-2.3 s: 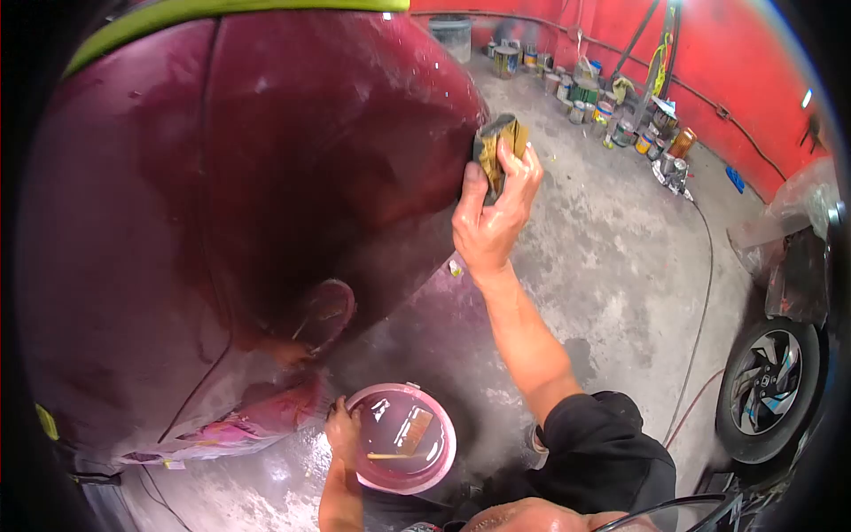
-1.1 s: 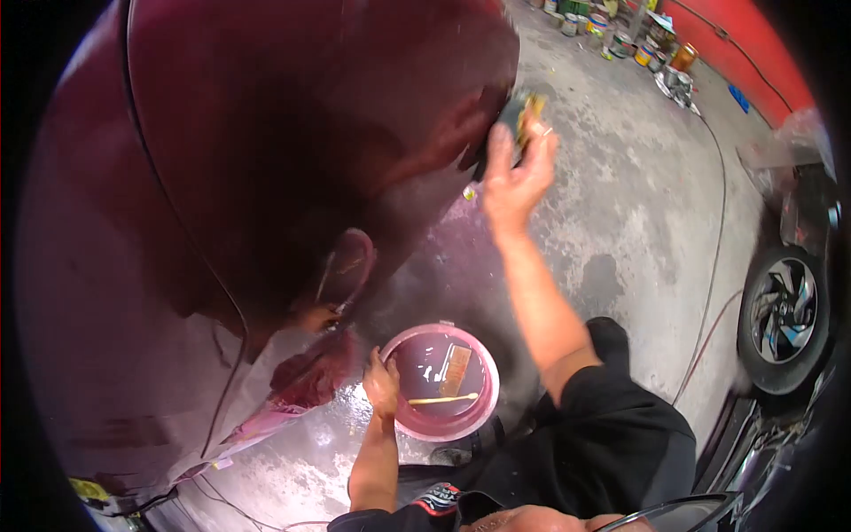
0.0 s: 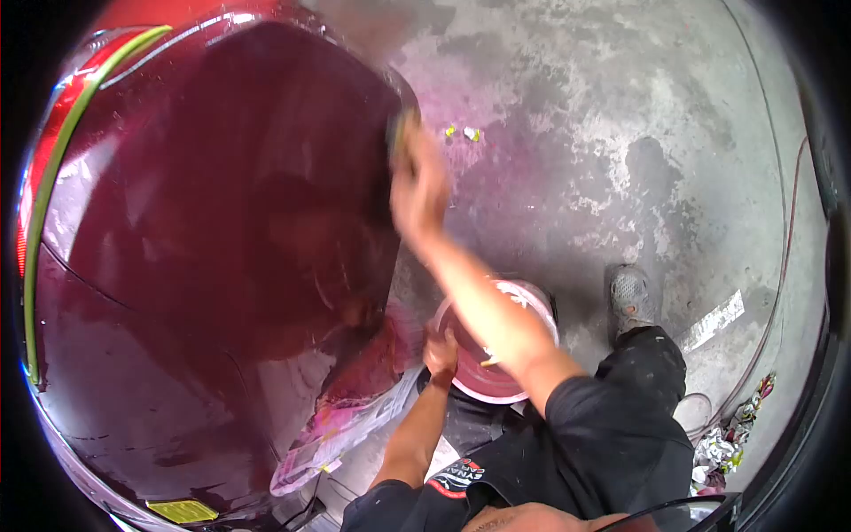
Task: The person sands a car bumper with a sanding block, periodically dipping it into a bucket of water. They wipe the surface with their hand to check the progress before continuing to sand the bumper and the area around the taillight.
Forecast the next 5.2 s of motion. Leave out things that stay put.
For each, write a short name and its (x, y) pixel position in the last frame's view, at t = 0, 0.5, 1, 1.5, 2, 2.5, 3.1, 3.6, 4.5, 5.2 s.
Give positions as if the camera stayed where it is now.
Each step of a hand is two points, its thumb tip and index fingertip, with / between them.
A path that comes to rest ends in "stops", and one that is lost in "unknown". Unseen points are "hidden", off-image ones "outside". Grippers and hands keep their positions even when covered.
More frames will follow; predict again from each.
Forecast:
yellow sanding block with gray sandpaper: (403, 137) (411, 179) (407, 246) (406, 100) (390, 216) (385, 209) (382, 174) (396, 96) (391, 142) (376, 117)
right hand: (397, 146)/(406, 119) (400, 195)/(416, 168) (397, 243)/(403, 216) (394, 141)/(404, 111) (382, 210)/(390, 189) (380, 212)/(381, 189) (374, 186)/(380, 159) (385, 115)/(397, 76) (382, 146)/(393, 125) (372, 133)/(372, 102)

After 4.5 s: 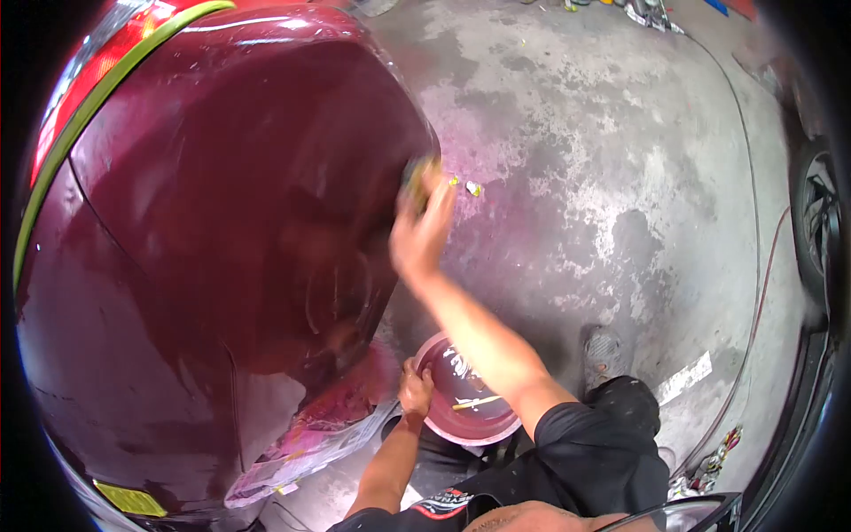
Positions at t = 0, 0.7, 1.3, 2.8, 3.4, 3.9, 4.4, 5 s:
yellow sanding block with gray sandpaper: (419, 184) (414, 158) (402, 257) (382, 221) (391, 187) (402, 261) (440, 171) (409, 278)
right hand: (411, 185)/(424, 168) (406, 171)/(414, 143) (394, 254)/(407, 234) (372, 231)/(382, 208) (382, 200)/(393, 173) (388, 254)/(403, 232) (426, 180)/(441, 162) (395, 281)/(409, 264)

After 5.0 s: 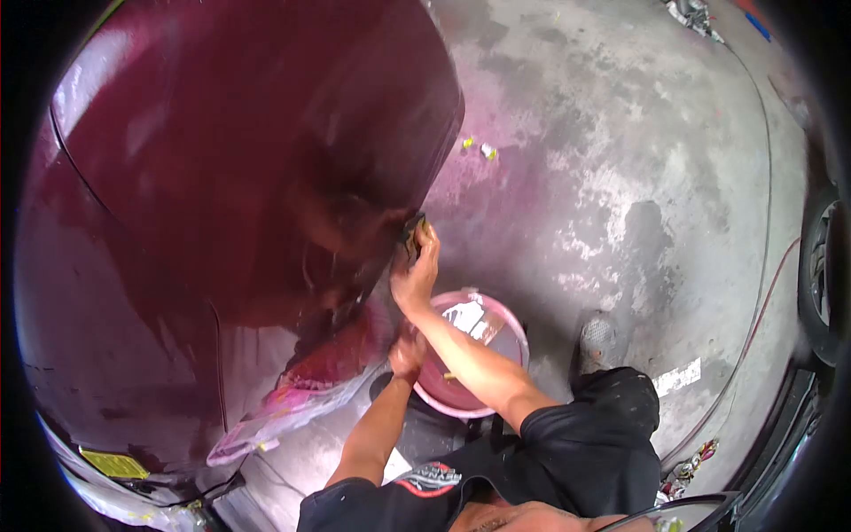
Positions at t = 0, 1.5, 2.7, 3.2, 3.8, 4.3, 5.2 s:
yellow sanding block with gray sandpaper: (415, 237) (386, 260) (409, 225) (473, 86) (376, 216) (464, 96) (420, 188)
right hand: (399, 239)/(417, 222) (385, 248)/(400, 231) (397, 229)/(415, 205) (457, 96)/(474, 74) (368, 224)/(386, 202) (448, 106)/(471, 85) (404, 191)/(426, 168)

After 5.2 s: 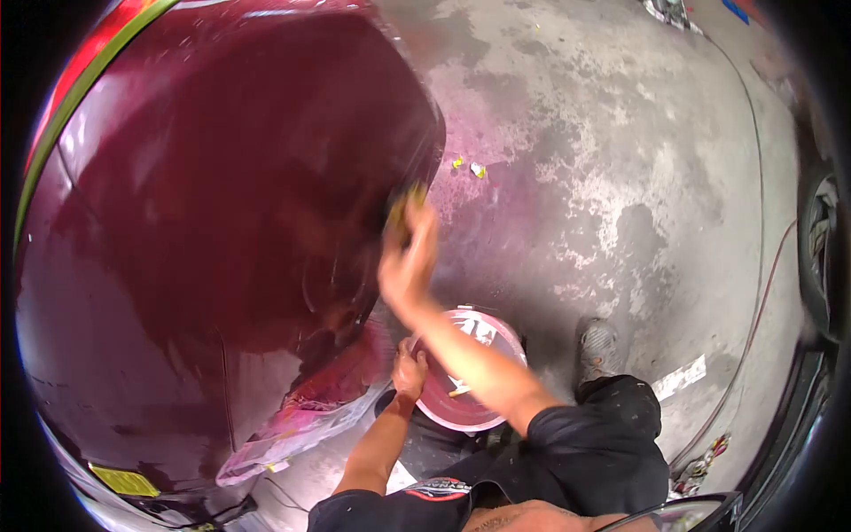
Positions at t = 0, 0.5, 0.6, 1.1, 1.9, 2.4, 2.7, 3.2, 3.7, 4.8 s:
yellow sanding block with gray sandpaper: (406, 213) (380, 220) (430, 107) (397, 134) (300, 162) (335, 31) (346, 85) outside (430, 95) (413, 136)
right hand: (391, 217)/(410, 194) (364, 231)/(380, 199) (401, 116)/(426, 88) (374, 143)/(395, 114) (299, 180)/(303, 141) (313, 45)/(343, 15) (326, 100)/(348, 62) (328, 34)/outside (416, 105)/(428, 71) (389, 144)/(407, 125)

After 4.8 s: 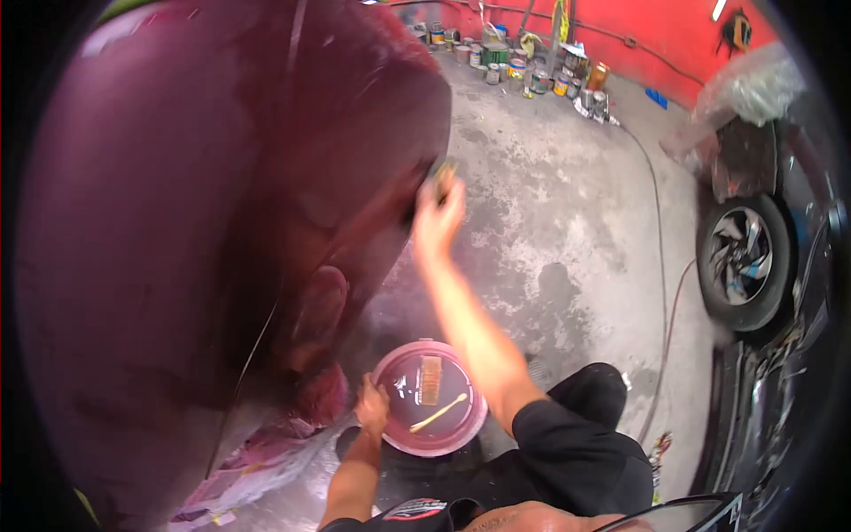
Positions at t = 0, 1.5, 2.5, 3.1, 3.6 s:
yellow sanding block with gray sandpaper: (441, 180) (428, 137) (388, 388) (330, 297) (372, 206)
left hand: (382, 381)/(369, 371) (382, 380)/(370, 372) (404, 413)/(348, 354) (330, 311)/(333, 280) (361, 225)/(377, 186)
right hand: (425, 181)/(436, 172) (410, 144)/(432, 125) (369, 357)/(357, 377) (401, 368)/(380, 344) (399, 363)/(388, 354)

